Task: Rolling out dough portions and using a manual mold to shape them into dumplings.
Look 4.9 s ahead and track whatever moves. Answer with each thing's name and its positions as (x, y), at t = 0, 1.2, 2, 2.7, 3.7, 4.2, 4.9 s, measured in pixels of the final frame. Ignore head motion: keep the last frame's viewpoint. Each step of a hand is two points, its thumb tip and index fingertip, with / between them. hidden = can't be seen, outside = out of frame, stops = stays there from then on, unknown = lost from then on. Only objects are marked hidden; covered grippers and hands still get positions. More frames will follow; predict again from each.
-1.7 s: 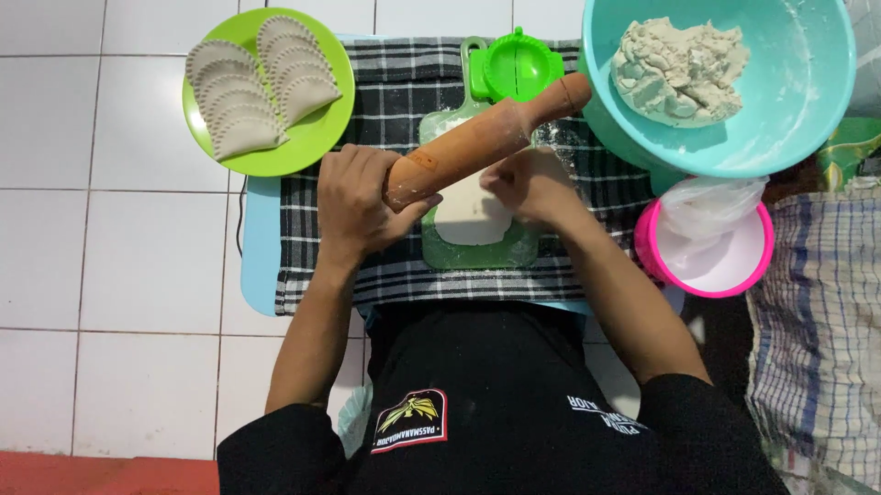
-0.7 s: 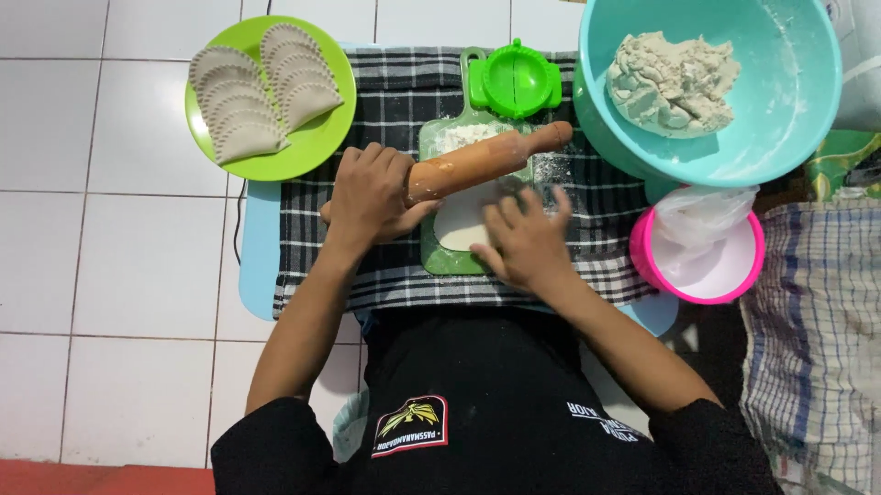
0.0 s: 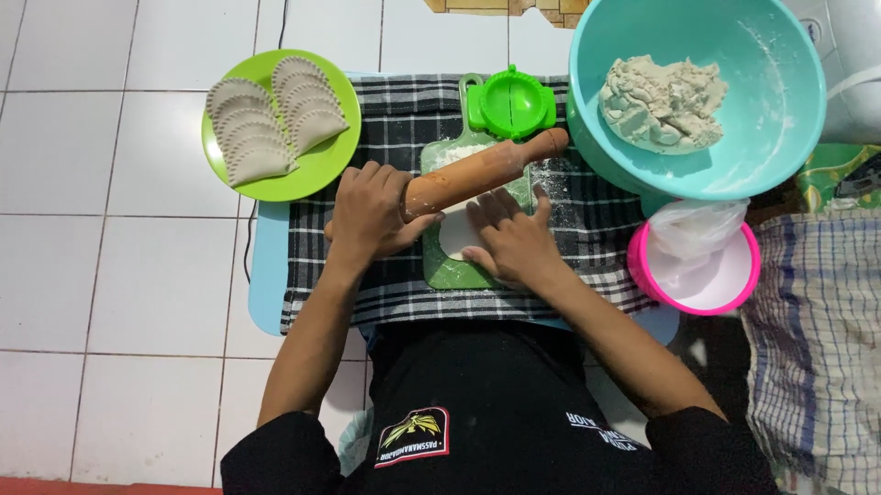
wooden rolling pin: (449, 186) (462, 198) (469, 224) (461, 195) (476, 254) (474, 251) (463, 196)
flat dough wrapper: (471, 228) (477, 222) (477, 222) (477, 222) (477, 222) (477, 222) (476, 197)
left hand: (431, 218)/(408, 182) (445, 224)/(426, 188) (476, 259)/(441, 192) (467, 208)/(435, 131) (488, 323)/(451, 248) (477, 311)/(448, 247) (469, 196)/(435, 152)
right hand: (466, 247)/(473, 210) (498, 179)/(511, 164) (501, 209)/(528, 160) (492, 149)/(528, 99) (515, 270)/(538, 223) (516, 266)/(536, 223) (487, 167)/(521, 115)

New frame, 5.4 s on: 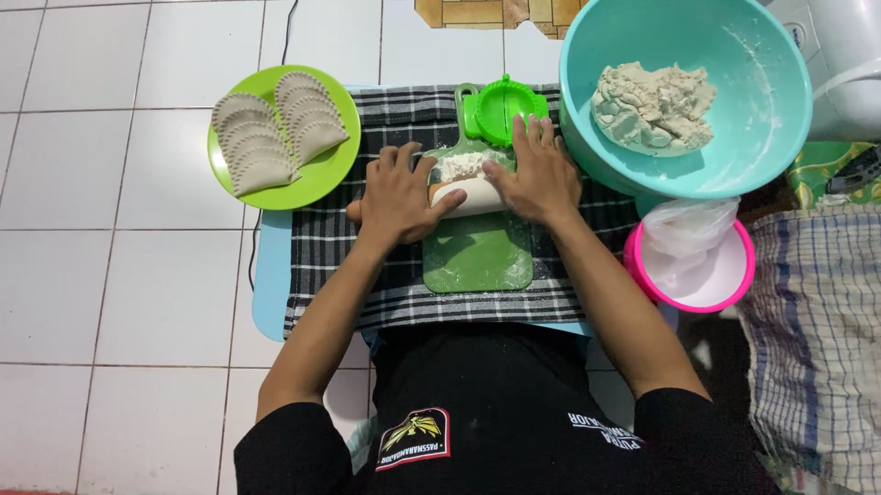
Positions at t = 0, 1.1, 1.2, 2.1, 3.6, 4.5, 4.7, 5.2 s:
wooden rolling pin: (460, 199) (461, 217) stops
flat dough wrapper: (471, 198) (475, 225) (473, 225) (473, 225) (464, 223) (461, 227) (461, 228) (462, 236)
left hand: (462, 194)/(432, 163) (470, 233)/(435, 188) stops
right hand: (480, 165)/(517, 119) (488, 212)/(513, 157) (487, 214)/(511, 159) (487, 209)/(508, 159) (471, 224)/(471, 206) (461, 224)/(469, 217) (464, 222)/(472, 221) (463, 227)/(476, 234)

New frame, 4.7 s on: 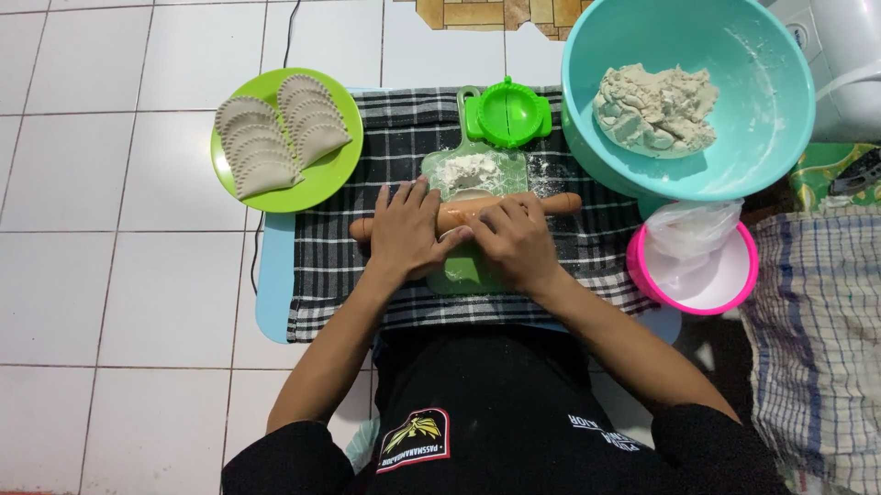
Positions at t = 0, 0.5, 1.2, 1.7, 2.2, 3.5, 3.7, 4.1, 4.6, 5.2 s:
wooden rolling pin: (465, 216) (465, 216) (466, 216) (465, 215) (466, 238) (449, 300) (421, 285) (429, 196) (404, 139) (411, 142)
flat dough wrapper: (465, 232) (467, 240) (477, 243) (472, 230) (472, 230) (470, 231) (472, 226) (461, 227) (394, 211) (323, 161)
left hand: (470, 233)/(438, 193) (470, 232)/(436, 193) (474, 229)/(436, 192) (471, 229)/(436, 193) (484, 285)/(438, 219) (438, 312)/(430, 285) (398, 317)/(380, 273) (415, 237)/(392, 207) (387, 169)/(395, 174) (384, 162)/(380, 176)
right hand: (467, 225)/(474, 223) (466, 230)/(479, 236) (461, 308)/(469, 265) (490, 211)/(498, 207) (506, 214)/(523, 170) (487, 204)/(487, 208) (493, 204)/(491, 204) (482, 206)/(483, 201) (482, 204)/(478, 206) (487, 178)/(484, 178)

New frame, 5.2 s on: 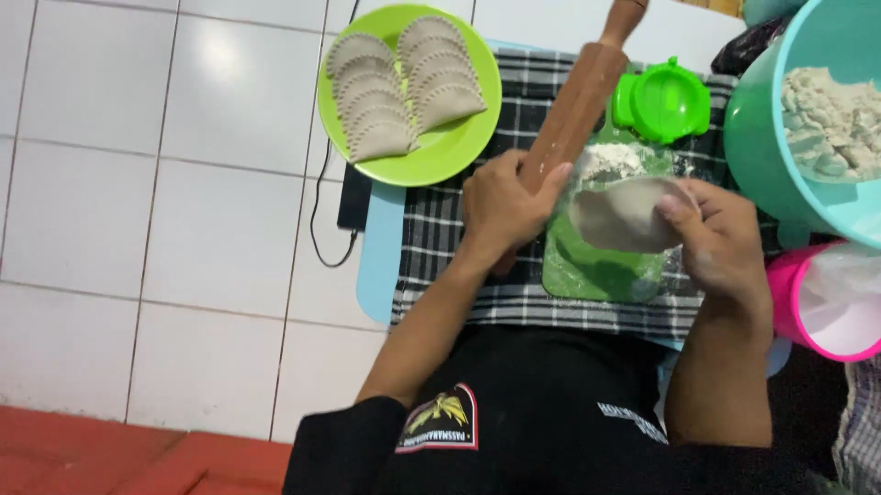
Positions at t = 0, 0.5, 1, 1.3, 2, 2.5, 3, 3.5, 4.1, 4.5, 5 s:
wooden rolling pin: (567, 133) (527, 150) stops
flat dough wrapper: (628, 214) (601, 212) (813, 165) outside outside outside outside outside outside outside outside
green dumpling mold: (663, 103) (663, 103) (663, 103) (663, 103) (664, 106) (732, 78) (687, 164) (697, 191) (682, 193) (669, 190) (679, 199)
left hand: (566, 168)/(538, 174) (542, 172)/(500, 176) (650, 194)/(638, 138) (738, 131)/(717, 130) (652, 65)/(653, 65) (719, 64)/(711, 43) (643, 184)/(643, 168) (641, 189)/(636, 171) (619, 189)/(616, 173) (620, 192)/(620, 180) (642, 198)/(643, 184)
right hand: (666, 198)/(654, 193) (659, 203)/(649, 200) (684, 185)/(666, 181) (824, 156)/(717, 127) (729, 197)/(672, 180) (758, 206)/(711, 175) (667, 230)/(717, 170) (728, 191)/(753, 172) (716, 198)/(746, 175) (728, 210)/(733, 203) (735, 165)/(742, 166)

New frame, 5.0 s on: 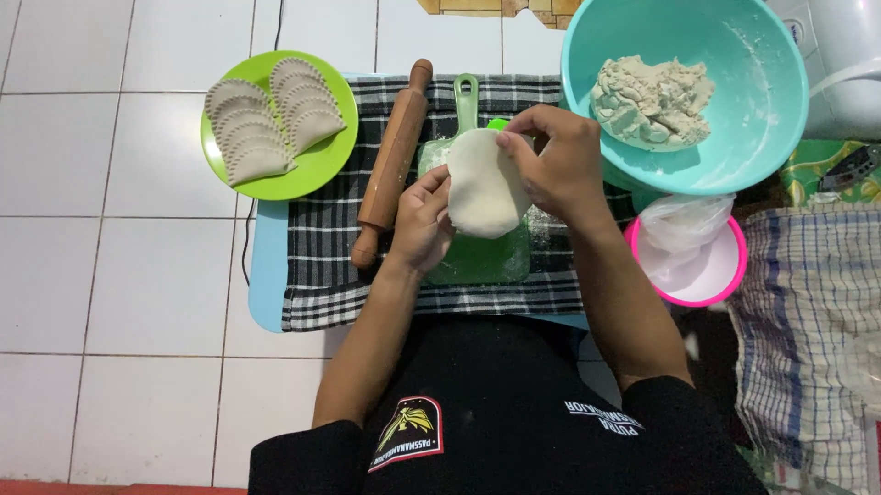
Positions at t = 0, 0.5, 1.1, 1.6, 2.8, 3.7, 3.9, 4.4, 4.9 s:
flat dough wrapper: (487, 183) (480, 184) (467, 174) (478, 162) (487, 201) (492, 166) (496, 171) (484, 154) (484, 163)
green dumpling mold: (487, 173) (486, 177) (476, 172) (496, 179) (489, 209) (490, 191) (491, 193) (476, 181) (474, 187)
left hand: (453, 176)/(461, 166) (449, 176)/(449, 164) (462, 185)/(469, 196) (474, 199)/(468, 178) (473, 165)/(461, 203) (479, 196)/(476, 170) (485, 199)/(478, 169) (494, 189)/(487, 178) (505, 197)/(493, 182)
right hand: (499, 132)/(505, 132) (504, 141)/(510, 142) (467, 195)/(486, 172) (494, 206)/(524, 151) (473, 232)/(492, 212) (509, 204)/(512, 185) (496, 221)/(512, 189) (506, 211)/(497, 189) (499, 207)/(499, 210)

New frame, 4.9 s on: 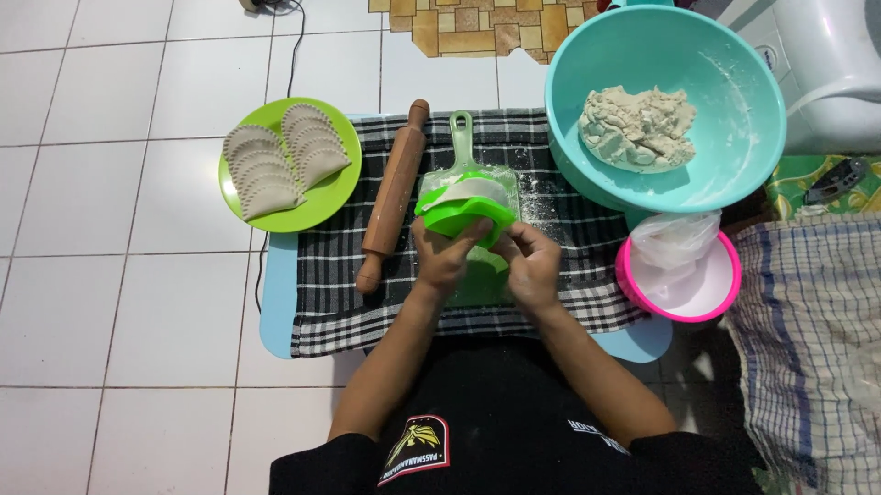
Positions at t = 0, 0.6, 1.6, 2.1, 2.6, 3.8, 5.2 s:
flat dough wrapper: (475, 191) (489, 214) hidden hidden hidden hidden hidden
green dumpling mold: (465, 213) (479, 221) (483, 209) (480, 219) (470, 217) (472, 219) (488, 184)
dough trimming scrap: hidden hidden (487, 217) (561, 178) (562, 204) (541, 221) (506, 237)
left hand: (494, 221)/(483, 208) (498, 233)/(484, 205) (481, 229)/(479, 199) (477, 230)/(475, 201) (476, 227)/(468, 199) (486, 223)/(475, 203) (480, 209)/(473, 182)
right hand: (492, 231)/(492, 234) (525, 209)/(523, 214) (476, 230)/(495, 209) (583, 182)/(566, 172) (597, 183)/(541, 190) (549, 186)/(542, 229) (483, 216)/(491, 210)

